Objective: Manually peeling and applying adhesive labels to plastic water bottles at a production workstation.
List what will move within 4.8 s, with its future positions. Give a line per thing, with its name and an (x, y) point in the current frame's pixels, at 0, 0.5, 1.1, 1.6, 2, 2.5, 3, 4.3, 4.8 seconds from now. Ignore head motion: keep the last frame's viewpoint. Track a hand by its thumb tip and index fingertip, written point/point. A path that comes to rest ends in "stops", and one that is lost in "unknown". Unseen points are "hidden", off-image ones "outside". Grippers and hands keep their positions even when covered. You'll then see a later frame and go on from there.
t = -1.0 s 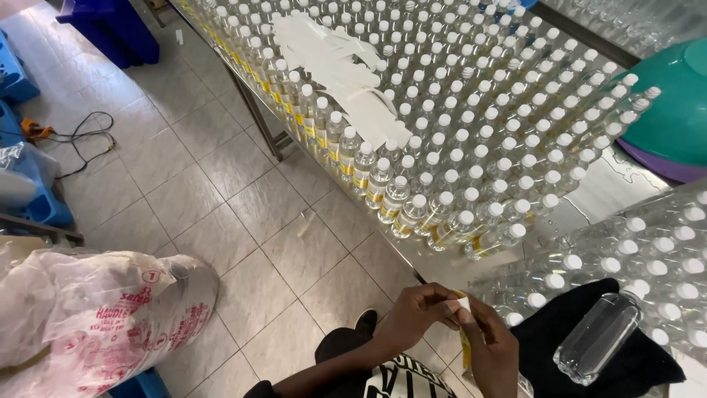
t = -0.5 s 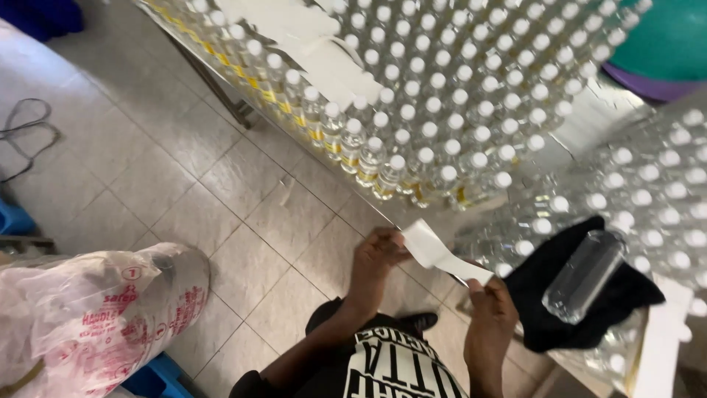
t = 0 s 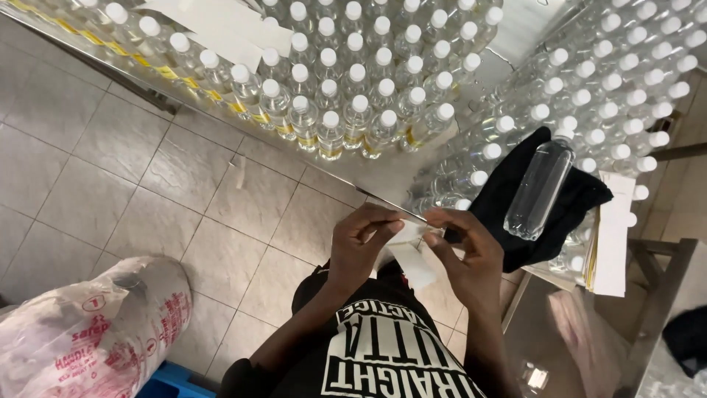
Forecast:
clear plastic water bottle with white cap: (540, 186) (540, 186) (540, 186) (540, 186) (540, 186) (540, 186) (540, 186) (544, 185) (565, 182)
yellow adhesive label: (409, 245) (442, 249) (441, 227) (531, 228) (546, 232) (536, 214) (557, 232) (534, 209) (568, 230)
white label backing strip: (409, 248) (432, 248) (415, 213) (242, 11) (249, 18) stops
left hand: (401, 223)/(399, 213) (455, 260)/(455, 222) (410, 190)/(415, 190) outside (387, 132)/(392, 121) (533, 233)/(535, 214) (536, 219)/(528, 208) (520, 200)/(514, 187) (560, 183)/(546, 146)
right hand: (424, 235)/(436, 214) (462, 239)/(478, 232) (463, 231)/(478, 219) (554, 255)/(572, 253) (576, 259)/(599, 254) (562, 253)/(579, 240) (557, 274)/(542, 253) (542, 218)/(553, 219) (542, 257)/(594, 227)

